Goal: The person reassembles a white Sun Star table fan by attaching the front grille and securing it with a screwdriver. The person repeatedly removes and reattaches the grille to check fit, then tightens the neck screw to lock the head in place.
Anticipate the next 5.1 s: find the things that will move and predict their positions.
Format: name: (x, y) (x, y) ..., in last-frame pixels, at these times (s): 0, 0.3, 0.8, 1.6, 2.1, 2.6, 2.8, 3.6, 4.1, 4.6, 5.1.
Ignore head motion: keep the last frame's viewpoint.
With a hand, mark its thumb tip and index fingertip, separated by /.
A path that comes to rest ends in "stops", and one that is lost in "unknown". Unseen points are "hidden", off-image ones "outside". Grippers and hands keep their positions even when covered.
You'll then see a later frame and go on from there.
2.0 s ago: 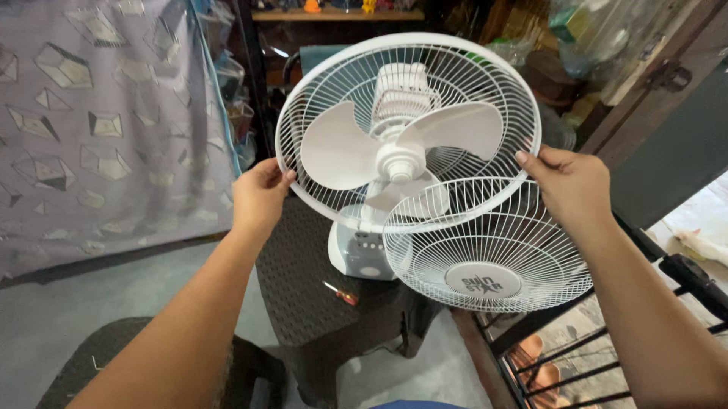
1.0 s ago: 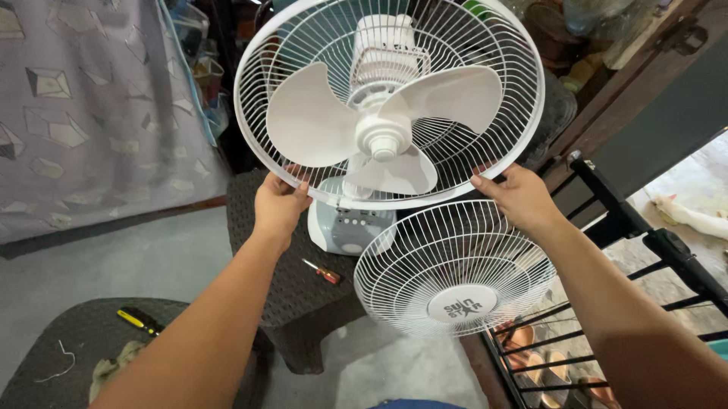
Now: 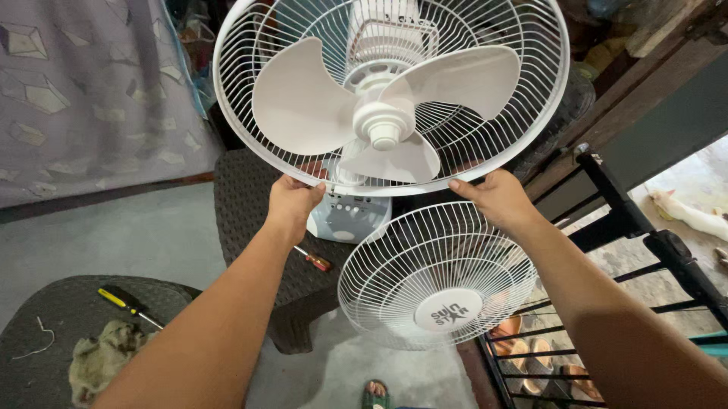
white Sun Star front grille: (440, 279) (441, 265) (440, 264) (446, 275) (454, 273) (446, 272) (403, 268) (372, 163) (378, 148) (387, 120) (384, 122)
left hand: (324, 188)/(321, 170) (325, 182)/(319, 166) (327, 183)/(319, 169) (385, 190)/(385, 179) (390, 192)/(387, 177) (358, 224)/(358, 237) (272, 216)/(291, 214) (117, 10)/(181, 51) (285, 183)/(149, 43) (274, 153)/(150, 2) (289, 155)/(180, 30)
right hand: (451, 184)/(454, 190) (453, 178)/(455, 181) (457, 180)/(463, 178) (463, 180)/(465, 177) (463, 184)/(463, 183) (485, 169)/(486, 200) (496, 138)/(490, 182) (504, 195)/(558, 150) (511, 177)/(566, 133) (503, 183)/(537, 142) (497, 178)/(540, 130)

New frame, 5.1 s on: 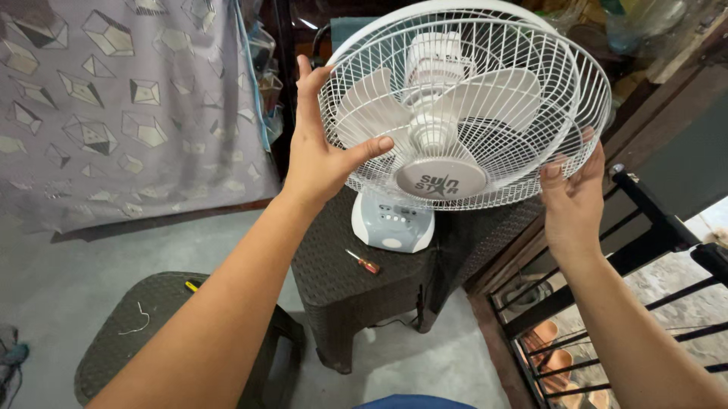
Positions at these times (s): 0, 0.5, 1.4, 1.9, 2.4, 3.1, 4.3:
left hand: (390, 148)/(327, 65) (386, 142)/(325, 62) (391, 130)/(324, 50) (395, 128)/(322, 46) (395, 133)/(321, 56) (393, 131)/(315, 55) (401, 163)/(320, 52)
right hand: (551, 163)/(583, 127) (537, 155)/(583, 125) (541, 146)/(580, 125) (543, 144)/(578, 127) (547, 141)/(578, 120) (544, 142)/(580, 126) (495, 168)/(566, 125)

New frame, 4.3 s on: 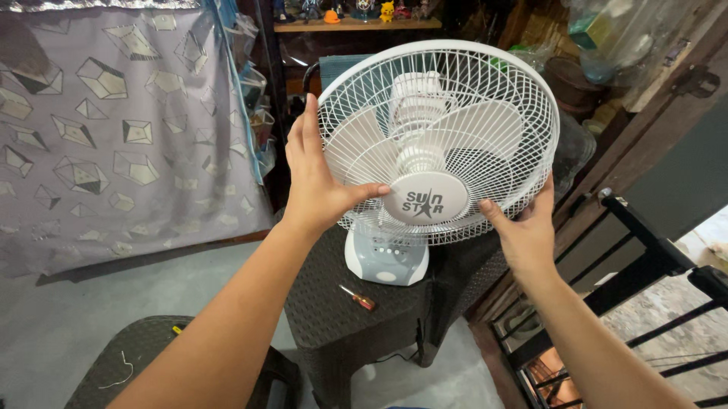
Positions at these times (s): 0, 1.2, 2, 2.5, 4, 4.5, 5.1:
white Sun Star front grille: (435, 152) (433, 150) (424, 145) (424, 150) (434, 147) (429, 141) (459, 245)
left hand: (387, 197)/(304, 97) (309, 200)/(354, 190) (314, 211)/(350, 197) (330, 224)/(365, 206) (338, 217)/(366, 202) (376, 223)/(370, 207) (304, 224)/(328, 208)
right hand: (480, 198)/(543, 156) (504, 200)/(508, 190) (505, 200)/(484, 202) (495, 205)/(484, 207) (491, 211)/(482, 205) (491, 201)/(480, 193) (488, 219)/(464, 218)

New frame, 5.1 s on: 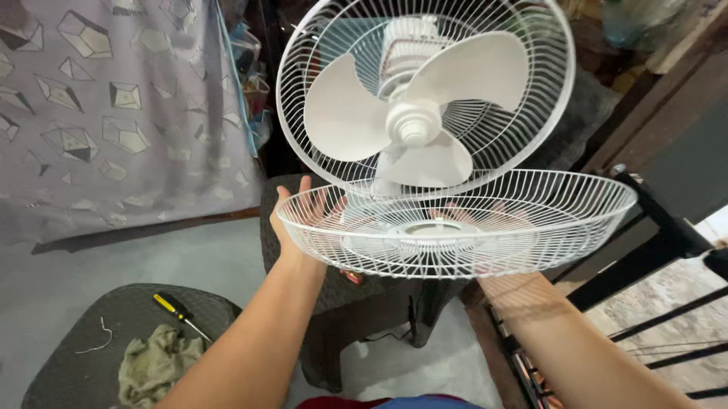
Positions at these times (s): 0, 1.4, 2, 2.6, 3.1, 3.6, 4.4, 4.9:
white Sun Star front grille: (453, 225) (415, 120) (413, 109) (410, 106) (409, 112) stops
white table fan: (413, 122) (392, 123) stops
left hand: (280, 195)/(309, 180) (249, 132)/(295, 124) (234, 113)/(291, 98) (237, 114)/(287, 120) (237, 118)/(276, 131) (251, 116)/(276, 123) (248, 110)/(286, 116) (255, 115)/(280, 120)
right hand: (487, 195)/(461, 195) (543, 198)/(504, 194) (543, 182)/(507, 181) (541, 181)/(502, 178) (535, 186)/(497, 183) (544, 180)/(506, 184) (541, 172)/(507, 183) (545, 171)/(510, 176)

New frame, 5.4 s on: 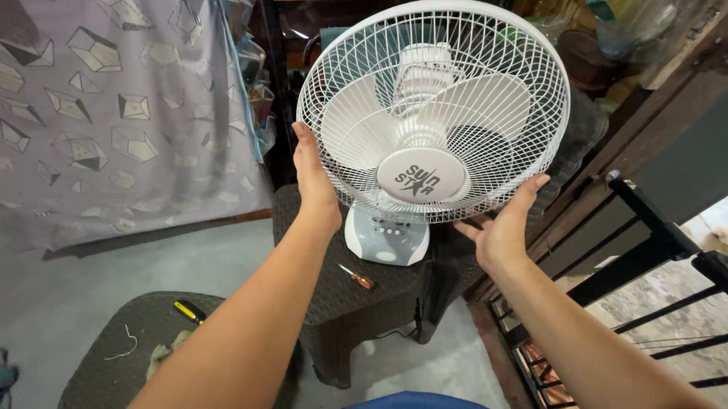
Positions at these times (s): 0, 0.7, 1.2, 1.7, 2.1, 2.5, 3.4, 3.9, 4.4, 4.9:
white Sun Star front grille: (430, 127) (427, 119) (439, 115) (444, 112) (454, 155) (447, 143) (421, 140) (423, 141) (422, 126) (419, 130)
white table fan: (420, 136) (422, 134) (414, 129) (418, 122) (413, 128) (414, 131) (401, 137) (403, 137) (407, 131) (404, 127)
left hand: (296, 127)/(311, 132) (291, 124)/(315, 120) (292, 128)/(315, 129) (308, 145)/(322, 139) (282, 150)/(291, 139) (272, 118)/(299, 115) (306, 117)/(287, 103) (305, 111)/(286, 98) (331, 113)/(288, 85) (330, 116)/(277, 86)
right hand: (544, 181)/(523, 178) (452, 210)/(462, 190) (435, 212)/(418, 194) (436, 204)/(418, 192) (445, 197)/(424, 191) (490, 189)/(482, 182) (538, 178)/(553, 181) (539, 180)/(547, 183) (528, 160)/(554, 161) (525, 163)/(538, 166)

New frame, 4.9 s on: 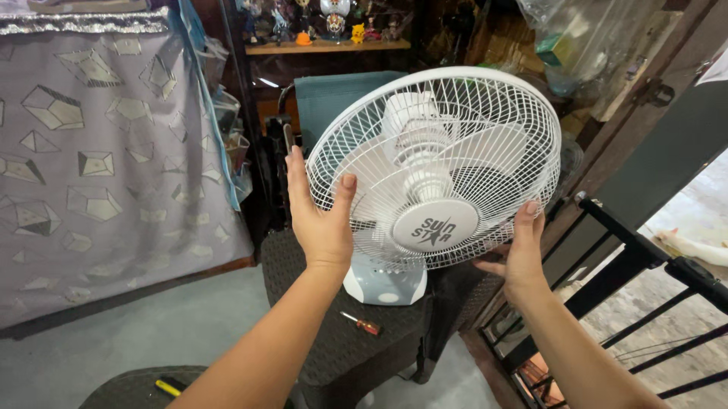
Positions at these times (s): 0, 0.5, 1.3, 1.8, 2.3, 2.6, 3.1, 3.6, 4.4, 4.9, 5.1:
white Sun Star front grille: (435, 180) (437, 179) (440, 172) (438, 179) (443, 182) (440, 180) (440, 172) (427, 176) (321, 288) outside outside
left hand: (355, 174)/(296, 148) (349, 167)/(302, 146) (352, 156)/(306, 134) (350, 165)/(314, 147) (367, 189)/(320, 148) (370, 184)/(320, 150) (372, 179)/(318, 141) (321, 205)/(295, 181) (159, 283)/(178, 322) outside outside
right hand: (534, 204)/(535, 201) (533, 202)/(534, 203) (535, 203)/(535, 204) (538, 210)/(534, 209) (539, 208)/(535, 210) (541, 206)/(527, 202) (539, 217)/(491, 203) (528, 225)/(490, 206) (421, 302)/(390, 309) (405, 249)/(387, 245) (404, 244)/(388, 242)

